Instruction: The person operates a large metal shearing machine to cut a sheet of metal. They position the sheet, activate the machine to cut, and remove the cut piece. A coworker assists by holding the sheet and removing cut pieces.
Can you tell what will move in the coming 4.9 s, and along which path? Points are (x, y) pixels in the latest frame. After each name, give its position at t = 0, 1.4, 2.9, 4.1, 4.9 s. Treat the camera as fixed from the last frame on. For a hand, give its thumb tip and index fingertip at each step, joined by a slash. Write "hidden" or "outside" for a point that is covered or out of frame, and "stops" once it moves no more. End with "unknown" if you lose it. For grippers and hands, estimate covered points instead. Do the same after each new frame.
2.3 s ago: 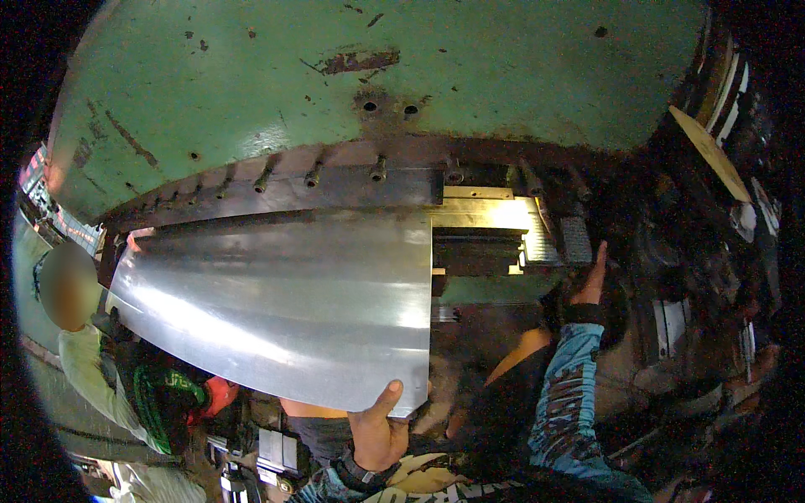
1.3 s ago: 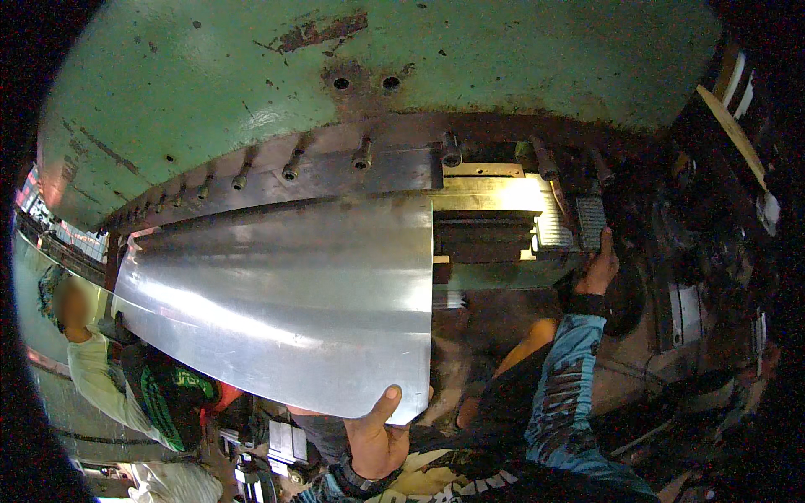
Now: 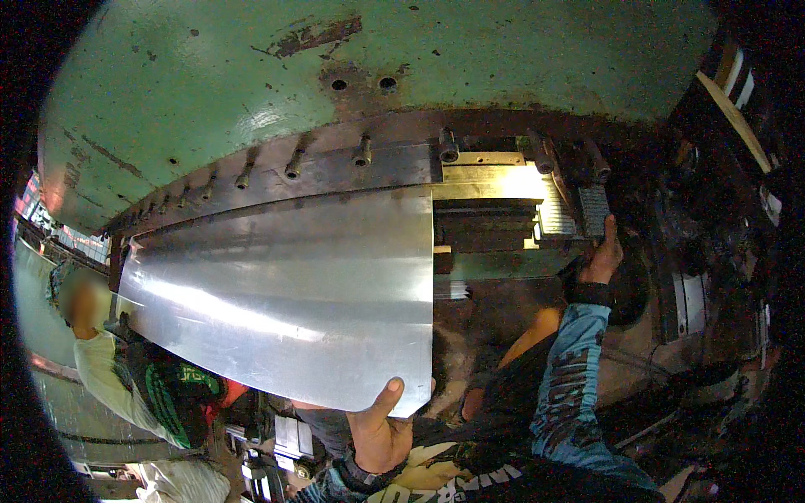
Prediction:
right hand: (612, 215)/(600, 227) (563, 211)/(574, 189) (555, 224)/(607, 189) (606, 202)/(597, 205) (606, 201)/(596, 200)

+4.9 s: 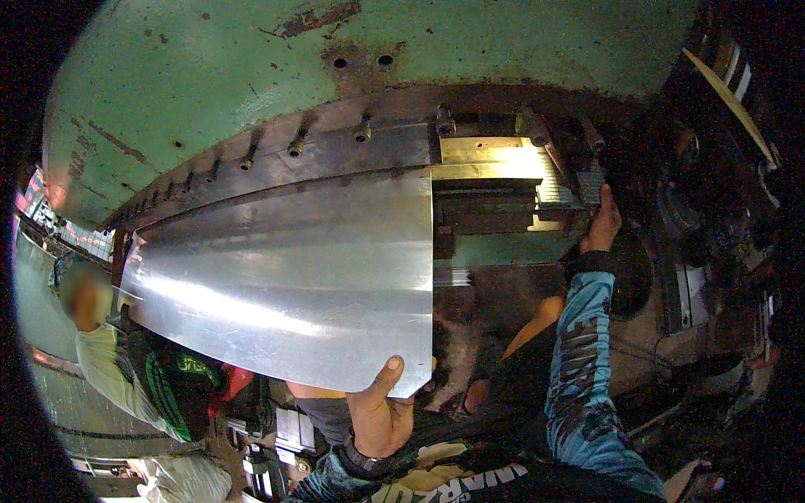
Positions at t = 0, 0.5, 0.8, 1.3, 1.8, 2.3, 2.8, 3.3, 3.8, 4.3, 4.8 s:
large shiny metal sheet: (299, 278) (299, 278) (299, 279) (297, 274) (297, 279) (296, 279) (296, 279) (295, 279) (296, 280) (267, 283) (243, 288)
right hand: (606, 185)/(596, 186) (605, 186)/(596, 188) (605, 186)/(596, 185) (605, 187)/(596, 192) (607, 192)/(598, 195) (606, 192)/(597, 192) (606, 192)/(599, 192) (606, 190)/(598, 194) (604, 191)/(598, 192) (606, 196)/(605, 188) (602, 194)/(610, 178)

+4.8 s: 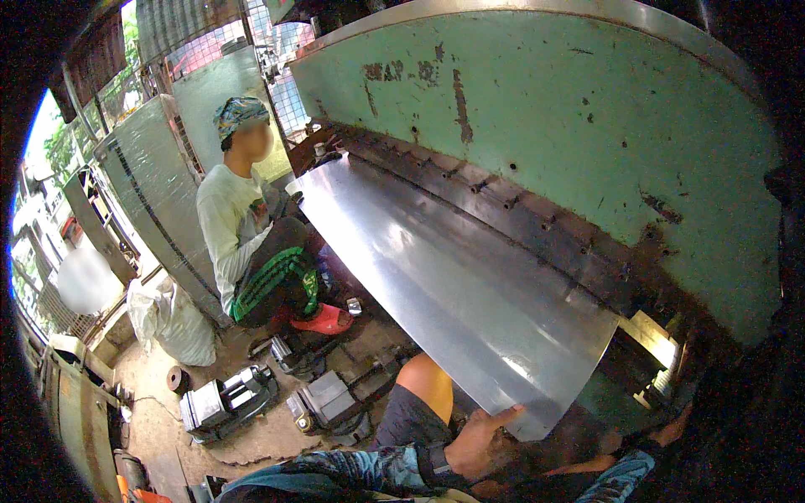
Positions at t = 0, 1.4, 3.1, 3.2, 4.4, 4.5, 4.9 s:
large shiny metal sheet: (450, 285) (476, 296) (482, 282) (480, 283) (540, 268) stops
left hand: (517, 408)/(521, 396) (506, 406)/(505, 394) (465, 347)/(491, 326) (466, 345)/(492, 324) (496, 263)/(512, 250) stops
right hand: (678, 409)/(691, 401) (681, 406)/(677, 403) (680, 406)/(678, 405) (680, 405)/(678, 404) (672, 403)/(681, 408) (668, 398)/(680, 405) (656, 389)/(669, 402)

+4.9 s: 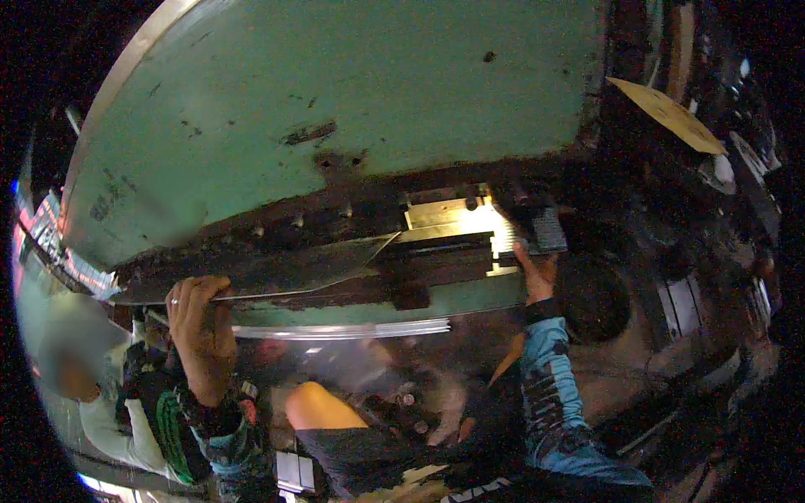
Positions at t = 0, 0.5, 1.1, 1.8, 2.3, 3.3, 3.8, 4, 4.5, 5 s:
large shiny metal sheet: (258, 275) (252, 282) (263, 318) (262, 320) (266, 313) (166, 353) (152, 361) (213, 312) (163, 342) (163, 342)
left hand: (222, 305)/(219, 286) (227, 316)/(227, 302) (277, 375)/(274, 364) (315, 386)/(322, 368) (331, 374)/(351, 348) (346, 370)/(359, 339) (341, 362)/(349, 328) (322, 337)/(334, 309) (332, 346)/(324, 320) (327, 422)/(320, 405)
right hand: (514, 248)/(546, 241) (517, 247)/(547, 245) (519, 246)/(543, 238) (520, 245)/(548, 243) (528, 246)/(551, 247) (536, 258)/(556, 233) (534, 251)/(556, 228) (540, 252)/(561, 239) (545, 245)/(555, 243) (562, 238)/(569, 236)

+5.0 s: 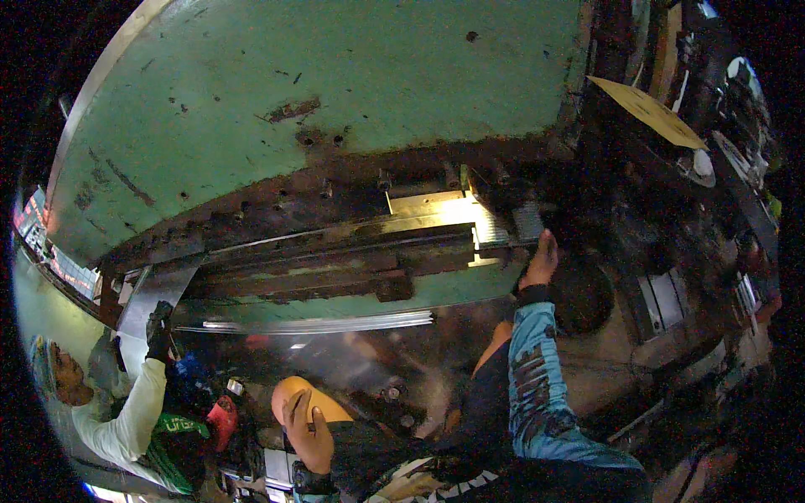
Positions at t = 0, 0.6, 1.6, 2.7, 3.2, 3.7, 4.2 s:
large shiny metal sheet: (153, 302) (153, 302) (153, 302) (153, 302) (225, 303) (233, 303) (264, 301)
left hand: (316, 411)/(308, 394) (320, 422)/(315, 405) (311, 423)/(306, 408) (306, 407)/(306, 389) (318, 333)/(322, 332) (314, 369)/(320, 373) (386, 283)/(374, 248)
right hand: (542, 231)/(548, 230) (548, 236)/(547, 232) (500, 239)/(528, 214) (526, 247)/(541, 240) (540, 269)/(538, 263) (401, 258)/(397, 259) (398, 275)/(394, 271)

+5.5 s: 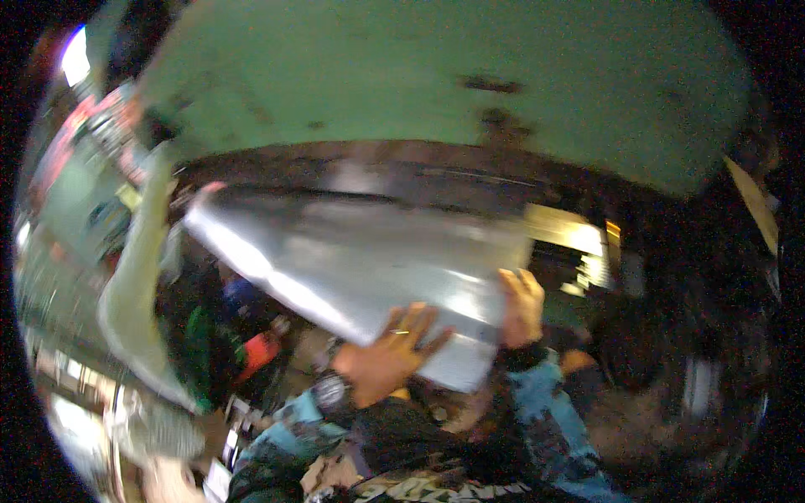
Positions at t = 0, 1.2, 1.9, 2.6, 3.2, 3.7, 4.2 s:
large shiny metal sheet: (371, 270) (314, 271) stops
left hand: (412, 357)/(453, 329) (439, 349)/(464, 317) (437, 347)/(463, 318) stops

